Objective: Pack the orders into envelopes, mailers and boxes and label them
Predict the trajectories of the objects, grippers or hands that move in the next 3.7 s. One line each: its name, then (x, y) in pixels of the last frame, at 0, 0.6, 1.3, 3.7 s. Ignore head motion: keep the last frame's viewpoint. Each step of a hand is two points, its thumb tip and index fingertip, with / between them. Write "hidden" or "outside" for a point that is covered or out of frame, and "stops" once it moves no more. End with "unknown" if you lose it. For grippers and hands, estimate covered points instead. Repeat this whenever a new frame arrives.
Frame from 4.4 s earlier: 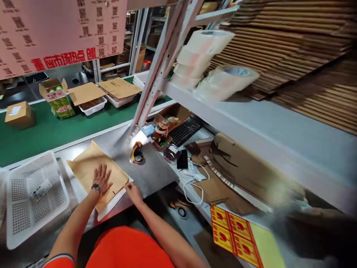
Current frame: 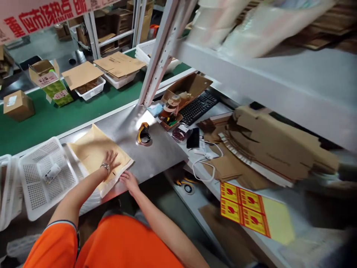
small white shipping label: (51, 173) (51, 173) (51, 173) (98, 161)
left hand: (111, 179)/(119, 163) (114, 174)/(121, 162) (110, 202)/(109, 187) (101, 163)/(102, 165)
right hand: (121, 176)/(121, 172) (119, 173)/(120, 164) (121, 171)/(123, 162) (105, 174)/(107, 176)

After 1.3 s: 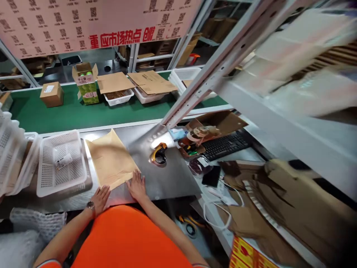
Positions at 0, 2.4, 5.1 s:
small white shipping label: (64, 161) (112, 163) (134, 194)
left hand: (109, 205)/(111, 191) (116, 165)/(115, 168) (126, 192)/(125, 189)
right hand: (128, 181)/(132, 172) (119, 177)/(118, 180) (145, 195)/(143, 189)

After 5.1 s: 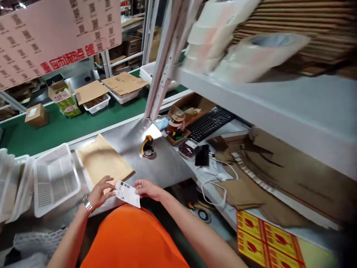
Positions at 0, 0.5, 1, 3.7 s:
small white shipping label: (128, 194) (111, 177) (112, 176) hidden
left hand: (115, 192)/(115, 190) (103, 177)/(105, 176) (102, 176)/(104, 171) (155, 204)/(159, 203)
right hand: (134, 192)/(133, 186) (116, 177)/(119, 176) unknown

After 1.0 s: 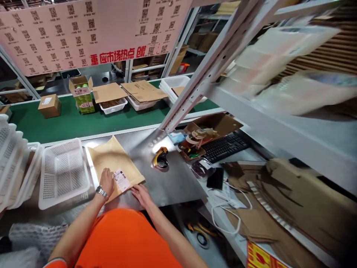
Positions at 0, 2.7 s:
left hand: (112, 179)/(114, 174) (169, 219)/(170, 218)

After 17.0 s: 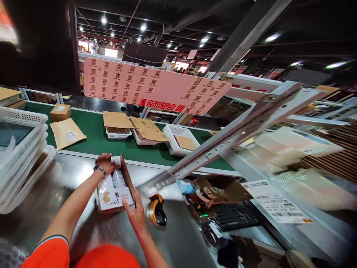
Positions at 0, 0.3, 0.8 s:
left hand: (114, 163)/(111, 157) (107, 170)/(109, 157) (104, 152)/(99, 150)
right hand: (125, 199)/(133, 188) (124, 202)/(117, 192) (120, 211)/(120, 210)

